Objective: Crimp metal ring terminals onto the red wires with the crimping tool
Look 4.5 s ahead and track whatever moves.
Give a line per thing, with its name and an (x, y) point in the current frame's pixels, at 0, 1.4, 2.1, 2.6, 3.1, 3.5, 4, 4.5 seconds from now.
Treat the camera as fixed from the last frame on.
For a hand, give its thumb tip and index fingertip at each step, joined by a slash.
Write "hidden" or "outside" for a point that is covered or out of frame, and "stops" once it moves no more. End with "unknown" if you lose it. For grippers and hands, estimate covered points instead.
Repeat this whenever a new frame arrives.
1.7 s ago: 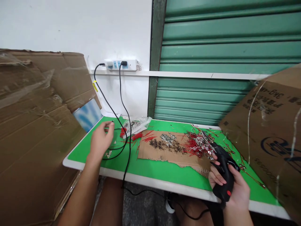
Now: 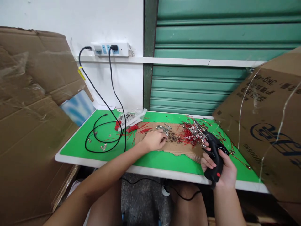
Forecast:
black soldering gun: (215, 153) (214, 152) (213, 152) (210, 150) (211, 151) (209, 150) (193, 148) (180, 146)
left hand: (164, 140)/(166, 140) (154, 134)/(154, 134) (148, 131)/(148, 128) (144, 129)/(143, 130) (145, 127)/(145, 127) (144, 136)/(147, 136) stops
right hand: (217, 150)/(209, 144) (216, 149)/(209, 144) (214, 149)/(207, 143) (212, 150)/(205, 144) (212, 149)/(205, 145) (208, 148)/(202, 144) (189, 146)/(186, 144) (173, 145)/(172, 148)

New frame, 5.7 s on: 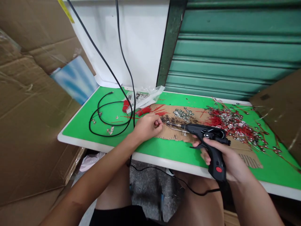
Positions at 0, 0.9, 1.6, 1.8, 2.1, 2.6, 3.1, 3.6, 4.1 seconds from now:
black soldering gun: (211, 141) (210, 141) (210, 141) (210, 142) (210, 142) (211, 142) (212, 141) (256, 145) (268, 152)
right hand: (200, 138)/(194, 139) (199, 139)/(195, 142) (199, 140)/(197, 146) (199, 139)/(194, 141) (197, 139)/(194, 140) (199, 139)/(193, 138) (200, 138)/(195, 139) (257, 146)/(245, 143) (273, 149)/(253, 141)

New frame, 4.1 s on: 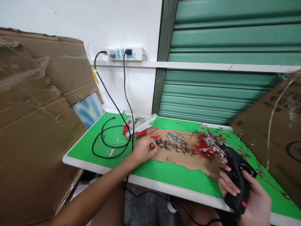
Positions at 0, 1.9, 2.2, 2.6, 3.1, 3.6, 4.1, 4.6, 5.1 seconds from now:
black soldering gun: (237, 171) (244, 175) (244, 175) (243, 175) (239, 173) (236, 169) stops
right hand: (238, 168)/(226, 162) (250, 174)/(236, 164) (248, 173)/(235, 163) (248, 173)/(235, 163) (243, 171)/(233, 161) (240, 173)/(230, 161) (239, 172)/(228, 161) (239, 171)/(228, 160) (237, 172)/(225, 161)

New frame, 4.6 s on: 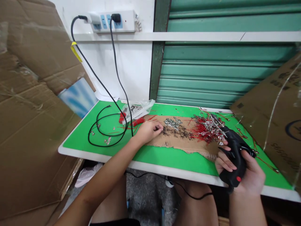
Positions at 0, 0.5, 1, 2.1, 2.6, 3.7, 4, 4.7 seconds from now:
black soldering gun: (236, 151) (234, 151) (235, 150) (234, 151) (232, 148) (223, 148) (200, 144) (195, 143)
left hand: (160, 130)/(162, 130) (160, 129)/(161, 128) (161, 128)/(161, 128) (155, 126)/(155, 126) (155, 131)/(156, 130) (152, 130)/(154, 130) (152, 131)/(152, 131) (153, 132)/(153, 134)
right hand: (239, 152)/(228, 141) (238, 153)/(225, 143) (237, 152)/(226, 143) (235, 151)/(225, 141) (233, 151)/(224, 141) (224, 150)/(216, 142) (196, 142)/(190, 141) (185, 141)/(182, 147)

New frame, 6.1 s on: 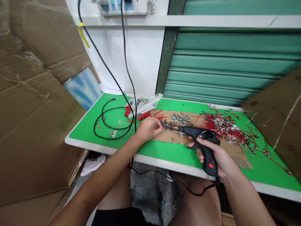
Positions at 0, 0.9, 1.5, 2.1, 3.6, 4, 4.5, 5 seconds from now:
black soldering gun: (204, 141) (206, 139) (204, 140) (205, 139) (244, 149) (247, 151) stops
right hand: (194, 138)/(189, 138) (194, 137)/(190, 137) (194, 138)/(190, 137) (194, 138)/(190, 137) (244, 146)/(234, 142) (247, 145)/(235, 138) (248, 146)/(235, 139) (249, 146)/(237, 140)

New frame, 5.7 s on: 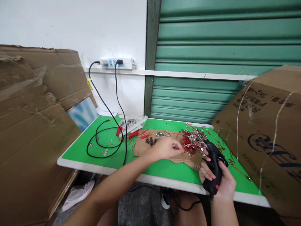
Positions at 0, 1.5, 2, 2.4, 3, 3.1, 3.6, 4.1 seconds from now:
black soldering gun: (214, 163) (213, 161) (211, 162) (210, 161) (207, 158) stops
left hand: (182, 151)/(182, 151) (165, 133)/(165, 132) (153, 137)/(155, 137) (151, 141)/(150, 141) (152, 140)/(152, 139) (150, 137)/(149, 135) (145, 135)/(144, 135) (148, 138)/(149, 137)
right hand: (217, 160)/(210, 153) (215, 160)/(206, 152) (214, 159)/(207, 152) (212, 159)/(207, 152) (209, 160)/(202, 151) stops

